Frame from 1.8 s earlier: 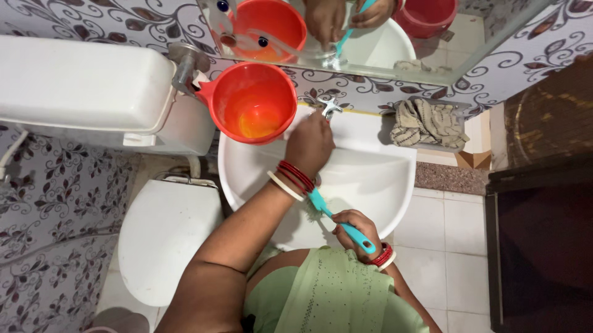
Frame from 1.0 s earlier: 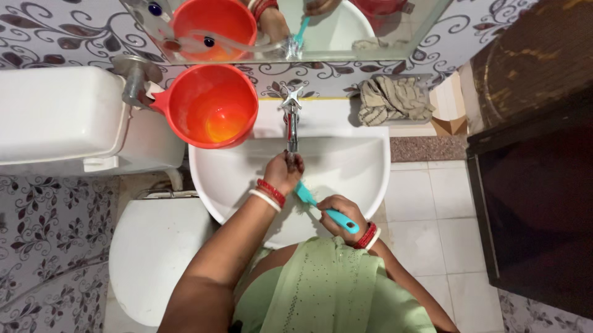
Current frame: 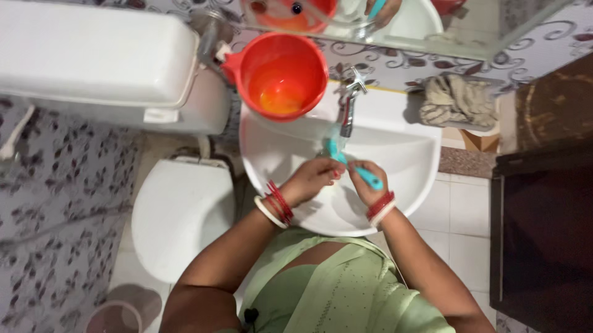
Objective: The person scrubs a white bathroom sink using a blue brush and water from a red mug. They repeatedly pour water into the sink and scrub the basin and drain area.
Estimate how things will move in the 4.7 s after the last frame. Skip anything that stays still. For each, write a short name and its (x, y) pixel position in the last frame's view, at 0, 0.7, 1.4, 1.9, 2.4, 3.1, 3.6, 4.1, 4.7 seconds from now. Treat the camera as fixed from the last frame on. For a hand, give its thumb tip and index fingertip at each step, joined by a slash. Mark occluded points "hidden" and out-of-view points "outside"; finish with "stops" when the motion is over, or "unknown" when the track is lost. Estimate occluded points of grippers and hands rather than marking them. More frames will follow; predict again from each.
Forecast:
turquoise scrub brush: (352, 166) (351, 176) (361, 166) (357, 174) (349, 185) (352, 166) (354, 178) (341, 172) (340, 164)
left hand: (335, 173)/(343, 168) (269, 155)/(266, 161) (334, 137)/(340, 116) (354, 77)/(354, 78) (356, 73)/(354, 74) (351, 80)/(355, 78) (353, 76)/(356, 78) (356, 79)/(356, 77) (355, 84)/(357, 82)
right hand: (353, 173)/(351, 168) (357, 169)/(349, 173) (359, 172)/(358, 170) (356, 175)/(353, 174) (348, 181)/(341, 183) (352, 163)/(347, 165) (355, 171)/(350, 174) (350, 162)/(340, 170) (337, 169)/(336, 166)

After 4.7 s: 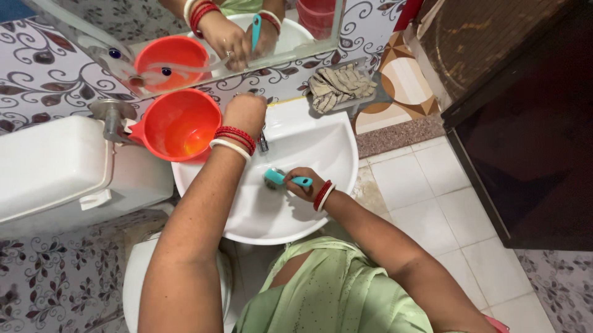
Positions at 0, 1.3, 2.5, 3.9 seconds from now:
turquoise scrub brush: (288, 180) (295, 196) (288, 205) (333, 181)
left hand: (257, 110)/(258, 109) (261, 106)/(261, 106) (276, 155)/(267, 126) (189, 202)/(179, 202)
right hand: (288, 186)/(286, 183) (294, 189)/(291, 194) (290, 198)/(285, 202) (330, 190)/(333, 190)

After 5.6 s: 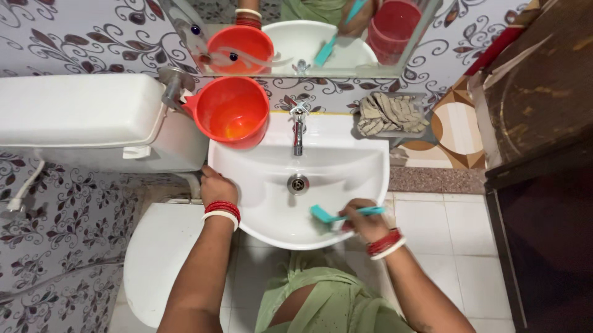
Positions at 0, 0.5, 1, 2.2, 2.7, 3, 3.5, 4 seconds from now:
turquoise scrub brush: (346, 216) (315, 219) (272, 194) (358, 211) (357, 210) (304, 226) (342, 214) (359, 215)
right hand: (346, 209)/(342, 216) (313, 220)/(312, 223) (275, 189)/(268, 192) (356, 212)/(354, 218) (351, 215)/(352, 213) (305, 230)/(305, 228) (339, 214)/(338, 215) (352, 224)/(355, 215)

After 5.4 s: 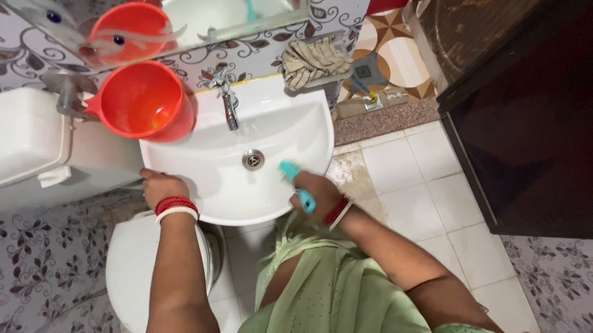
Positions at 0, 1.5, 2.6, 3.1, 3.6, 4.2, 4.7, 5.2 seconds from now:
turquoise scrub brush: (297, 185) (309, 177) (302, 178) (272, 188) (242, 197) (246, 206) (287, 176) (292, 171)
right hand: (295, 198)/(296, 185) (297, 186)/(304, 179) (286, 200)/(302, 190) (258, 200)/(270, 199) (231, 211)/(247, 207) (237, 226)/(253, 216) (271, 194)/(285, 190) (273, 193)/(285, 183)

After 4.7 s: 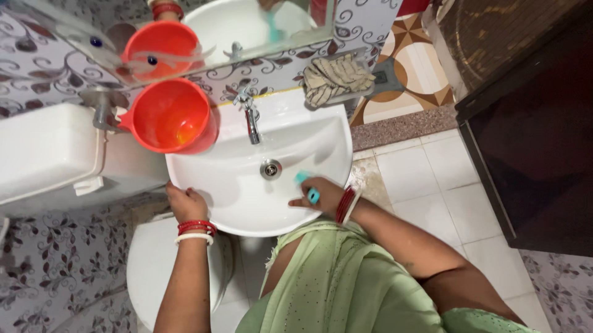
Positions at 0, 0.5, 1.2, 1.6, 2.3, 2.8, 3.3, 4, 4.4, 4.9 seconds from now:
turquoise scrub brush: (308, 187) (313, 182) (285, 208) (324, 179) (312, 176) (316, 183) (308, 192) (320, 175) (309, 179) (313, 176)
left hand: (189, 189)/(171, 180) (189, 188)/(172, 178) (188, 187)/(172, 178) (187, 190)/(172, 179) (188, 192)/(171, 184) (191, 194)/(173, 185) (185, 195)/(169, 186) (183, 192)/(167, 184) (180, 190)/(164, 182) (174, 190)/(158, 184)
right hand: (293, 204)/(306, 200) (295, 204)/(305, 193) (285, 220)/(296, 218) (303, 202)/(324, 195) (296, 203)/(313, 192) (302, 206)/(319, 195) (289, 210)/(310, 204) (298, 200)/(316, 192) (288, 201)/(309, 195) (290, 197)/(309, 192)

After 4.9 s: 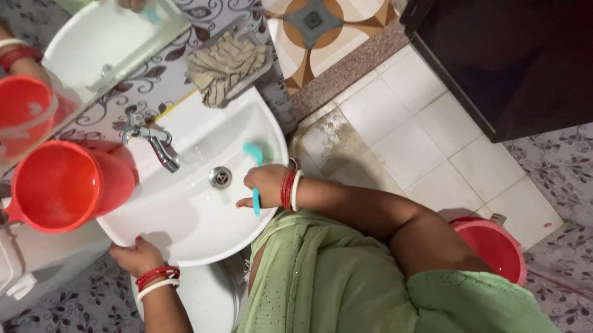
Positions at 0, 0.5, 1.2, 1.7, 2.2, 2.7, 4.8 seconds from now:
turquoise scrub brush: (257, 178) (256, 169) (259, 170) (254, 183) (256, 167) (258, 172) (242, 220)
left hand: (138, 239)/(119, 240) (138, 241)/(122, 243) (136, 227)/(118, 228) (124, 238)/(102, 238) (124, 240)/(105, 236) (122, 234)/(100, 228) (131, 225)/(131, 225)
right hand: (240, 209)/(260, 194) (239, 203)/(262, 185) (248, 202)/(268, 183) (239, 215)/(257, 197) (235, 197)/(259, 180) (235, 200)/(255, 178) (226, 252)/(249, 228)

